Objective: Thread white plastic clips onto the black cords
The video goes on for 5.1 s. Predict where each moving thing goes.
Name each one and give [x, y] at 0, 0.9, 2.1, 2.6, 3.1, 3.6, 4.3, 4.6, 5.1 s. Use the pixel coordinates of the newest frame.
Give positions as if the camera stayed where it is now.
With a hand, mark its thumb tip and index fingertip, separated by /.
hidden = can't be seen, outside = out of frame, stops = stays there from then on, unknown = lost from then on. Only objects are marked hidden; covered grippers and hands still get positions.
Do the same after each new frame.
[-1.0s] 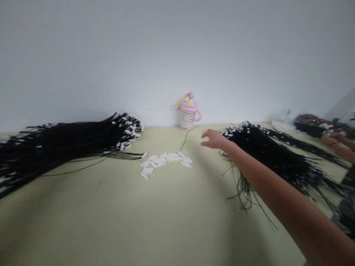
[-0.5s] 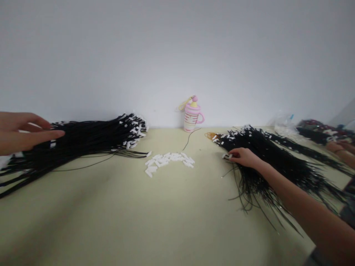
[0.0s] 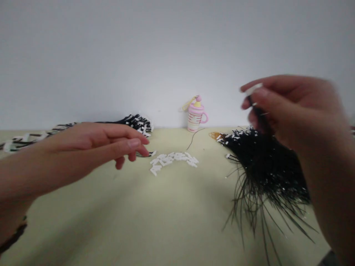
black cord bundle with white connector: [263, 122] [183, 216] [208, 220] [213, 214] [202, 215] [200, 214] [200, 216] stops
white plastic clip: hidden hidden [197, 183] [201, 185] [194, 181] [196, 185] [194, 188] [193, 191] [192, 185]
left hand: [139, 148]/[143, 144] [170, 169]/[167, 174] [189, 194]/[196, 195] [182, 189]/[189, 187] [185, 182]/[188, 176] [187, 193]/[195, 190] [191, 191]/[193, 202] [191, 193]/[192, 202] [188, 188]/[189, 194]

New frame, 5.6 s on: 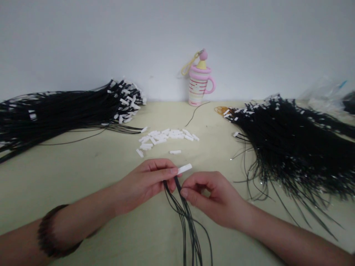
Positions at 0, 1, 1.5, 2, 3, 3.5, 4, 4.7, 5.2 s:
black cord bundle with white connector: [186, 212] [184, 211] [175, 203] [177, 204] [177, 204] [179, 214] stops
white plastic clip: [185, 168] [182, 165] [174, 154] [176, 159] [177, 159] [185, 173] [186, 175] [184, 169] [184, 171]
left hand: [180, 171]/[179, 179] [178, 168]/[178, 173] [169, 157]/[172, 162] [173, 160]/[176, 166] [173, 163]/[175, 169] [180, 176]/[174, 188] [181, 179]/[177, 190] [179, 173]/[176, 184] [180, 174]/[176, 185]
right hand: [184, 193]/[188, 202] [280, 108]/[278, 107] [201, 171]/[202, 181] [195, 177]/[206, 193] [194, 171]/[196, 186] [195, 177]/[192, 191] [194, 180]/[187, 187] [195, 178]/[193, 179] [195, 181]/[190, 185]

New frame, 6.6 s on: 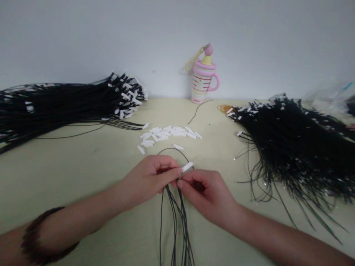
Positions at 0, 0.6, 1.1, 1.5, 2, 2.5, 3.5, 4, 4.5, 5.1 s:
black cord bundle with white connector: [178, 212] [179, 212] [175, 209] [175, 208] [174, 208] [176, 208] [176, 212] [170, 243] [178, 214] [180, 210]
white plastic clip: [187, 167] [187, 170] [182, 161] [179, 159] [179, 159] [182, 163] [185, 168] [197, 229] [189, 172] [187, 166]
left hand: [184, 170]/[181, 181] [183, 173]/[179, 183] [179, 164]/[175, 174] [177, 160]/[173, 169] [176, 160]/[173, 169] [178, 165]/[173, 175] [182, 170]/[176, 181] [186, 220]/[177, 228] [186, 174]/[181, 184] [184, 168]/[180, 180]
right hand: [182, 185]/[183, 196] [188, 191]/[182, 199] [263, 142]/[258, 137] [276, 107]/[270, 110] [244, 139]/[240, 147] [197, 173]/[206, 186] [193, 174]/[190, 182] [197, 170]/[188, 165] [198, 177]/[200, 184] [183, 198]/[181, 200]

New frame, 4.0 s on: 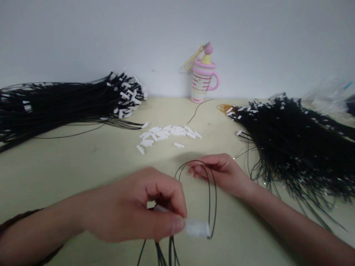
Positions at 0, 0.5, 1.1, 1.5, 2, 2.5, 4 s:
black cord bundle with white connector: [169, 244] [177, 214] [179, 210] [180, 209] [177, 207] [177, 204] [178, 203]
white plastic clip: [197, 229] [189, 172] [186, 166] [186, 166] [184, 164] [181, 161] [181, 158]
left hand: [185, 221]/[176, 228] [186, 174]/[180, 184] [183, 168]/[180, 179] [183, 169]/[179, 180] [181, 167]/[177, 176] [178, 163]/[177, 172] [178, 160]/[179, 169]
right hand: [197, 170]/[188, 165] [197, 177]/[200, 184] [182, 198]/[181, 200] [186, 194]/[184, 199] [277, 115]/[269, 115] [247, 125]/[245, 126] [196, 169]/[193, 171]

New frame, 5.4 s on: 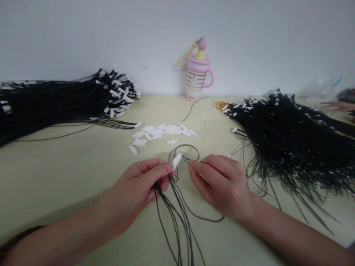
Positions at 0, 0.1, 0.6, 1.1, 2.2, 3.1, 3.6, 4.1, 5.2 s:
black cord bundle with white connector: [176, 209] [175, 209] [175, 209] [174, 208] [174, 208] [172, 213] [168, 203] [156, 228] [170, 209]
white plastic clip: [177, 160] [177, 160] [177, 161] [177, 161] [178, 161] [179, 169] [175, 156] [183, 198] [178, 167]
left hand: [175, 164]/[166, 183] [175, 165]/[166, 183] [175, 166]/[168, 181] [175, 166]/[169, 179] [176, 164]/[167, 181] [176, 172]/[175, 183] [171, 160]/[161, 177] [173, 203]/[160, 215] [174, 171]/[170, 183]
right hand: [193, 171]/[192, 171] [193, 170]/[194, 171] [192, 170]/[194, 173] [193, 169]/[194, 173] [193, 170]/[195, 175] [190, 178]/[190, 183] [194, 169]/[189, 166] [198, 156]/[193, 152] [181, 201]/[180, 200]

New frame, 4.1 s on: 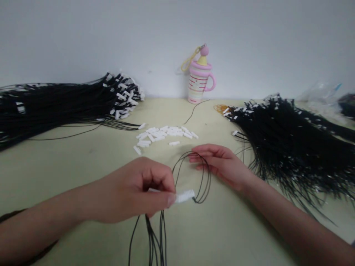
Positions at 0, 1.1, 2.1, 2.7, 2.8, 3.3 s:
black cord bundle with white connector: [160, 223] [173, 207] [171, 203] [170, 202] [170, 202] [168, 212]
white plastic clip: [185, 197] [181, 168] [175, 159] [175, 158] [176, 159] [180, 174]
left hand: [176, 200]/[163, 211] [177, 171]/[172, 182] [173, 162]/[171, 172] [172, 160]/[170, 170] [173, 161]/[170, 171] [178, 177]/[172, 185]
right hand: [200, 158]/[195, 153] [183, 200]/[181, 199] [207, 162]/[203, 164] [200, 178]/[201, 187] [201, 179]/[203, 188] [194, 184]/[195, 189]

